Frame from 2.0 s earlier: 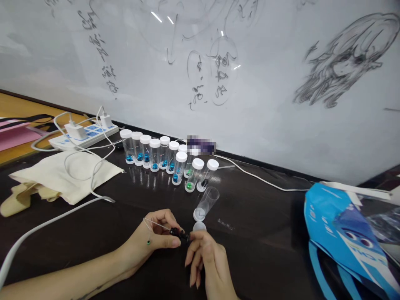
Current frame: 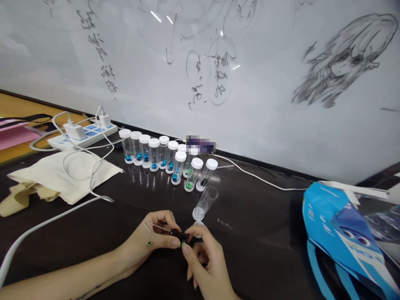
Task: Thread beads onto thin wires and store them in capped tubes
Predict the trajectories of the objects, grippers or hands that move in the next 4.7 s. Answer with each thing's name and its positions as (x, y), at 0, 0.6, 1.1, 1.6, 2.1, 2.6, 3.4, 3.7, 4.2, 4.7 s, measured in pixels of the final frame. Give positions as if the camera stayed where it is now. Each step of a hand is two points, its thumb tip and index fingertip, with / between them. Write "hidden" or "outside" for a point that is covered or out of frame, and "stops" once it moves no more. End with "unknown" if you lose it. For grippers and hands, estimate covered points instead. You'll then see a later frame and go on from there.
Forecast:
right hand: (184, 243)/(184, 237) (189, 241)/(185, 235) (199, 237)/(186, 229) (196, 237)/(185, 230) (196, 238)/(185, 232) (196, 238)/(185, 232) (196, 238)/(183, 231) (196, 237)/(183, 234) (186, 240)/(183, 238) (183, 243)/(183, 243)

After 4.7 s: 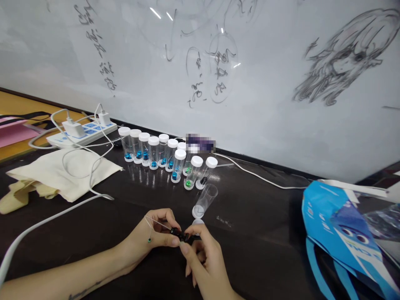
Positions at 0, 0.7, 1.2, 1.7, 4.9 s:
thin wire with black beads and a green bead: (178, 233) (177, 233) (177, 230) (176, 230) (175, 226)
left hand: (181, 245)/(175, 233) (182, 243)/(175, 231) (181, 240)/(176, 229) (182, 239)/(175, 228) (182, 236)/(175, 226)
right hand: (182, 241)/(183, 240) (188, 236)/(183, 240) (194, 232)/(184, 235) (196, 231)/(185, 230) unknown

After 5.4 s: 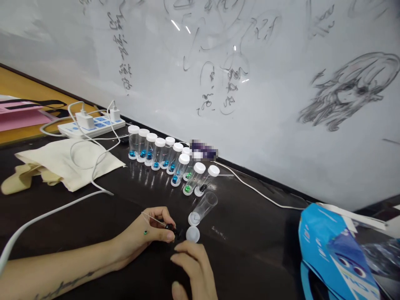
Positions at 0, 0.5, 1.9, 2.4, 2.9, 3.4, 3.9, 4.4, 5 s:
thin wire with black beads and a green bead: (171, 229) (174, 239) (174, 239) (173, 242) (173, 242) (173, 239) (173, 238) (174, 236) (173, 234)
left hand: (176, 238)/(171, 227) (175, 252)/(171, 237) (175, 252)/(170, 237) (175, 257)/(171, 240) (175, 256)/(171, 240) (176, 251)/(171, 236) (175, 250)/(171, 236) (176, 247)/(170, 234) (175, 246)/(170, 233)
right hand: (182, 273)/(175, 252) (182, 250)/(179, 246) (180, 251)/(179, 244) (180, 249)/(177, 257) (180, 249)/(178, 264) (189, 247)/(178, 245) (191, 246)/(179, 242) (192, 244)/(180, 238) (192, 244)/(179, 234)

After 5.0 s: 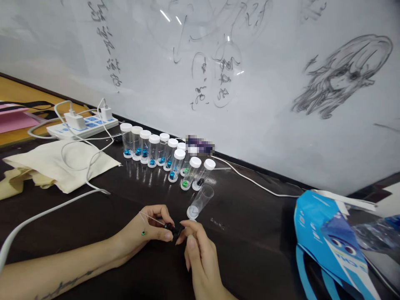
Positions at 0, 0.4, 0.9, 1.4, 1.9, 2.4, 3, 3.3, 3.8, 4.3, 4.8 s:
right hand: (191, 236)/(178, 227) (192, 236)/(178, 228) (192, 234)/(178, 226) (193, 234)/(177, 227) (192, 234)/(179, 225) (192, 235)/(179, 226) (191, 236)/(178, 227) (192, 236)/(178, 229) (193, 236)/(178, 229) (185, 237)/(179, 228) (178, 243)/(179, 238)

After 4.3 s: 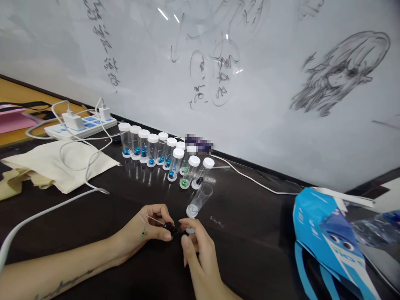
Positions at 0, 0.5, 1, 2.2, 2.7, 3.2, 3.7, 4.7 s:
left hand: (174, 240)/(168, 227) (174, 243)/(169, 229) (174, 245)/(169, 231) (175, 248)/(168, 233) (176, 249)/(170, 231) (175, 248)/(170, 231) stops
right hand: (184, 235)/(178, 227) (177, 241)/(178, 236) (177, 241)/(177, 236) (182, 232)/(177, 246) (180, 234)/(178, 245) (179, 235)/(177, 243) (178, 236)/(177, 238) (182, 234)/(176, 238)

